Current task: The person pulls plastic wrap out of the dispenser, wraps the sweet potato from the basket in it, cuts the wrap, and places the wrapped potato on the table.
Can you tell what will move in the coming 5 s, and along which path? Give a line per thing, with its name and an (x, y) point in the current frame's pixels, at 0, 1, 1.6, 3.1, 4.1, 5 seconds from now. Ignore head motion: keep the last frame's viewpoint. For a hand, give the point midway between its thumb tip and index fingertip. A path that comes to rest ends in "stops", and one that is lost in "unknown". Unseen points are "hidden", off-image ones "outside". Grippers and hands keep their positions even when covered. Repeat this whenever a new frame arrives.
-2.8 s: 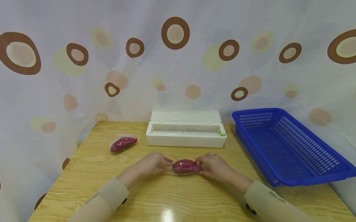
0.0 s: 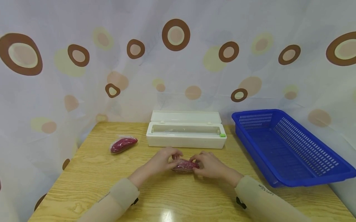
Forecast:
right hand: (195, 164) (203, 158) (212, 160) (196, 153) (194, 161) (194, 158)

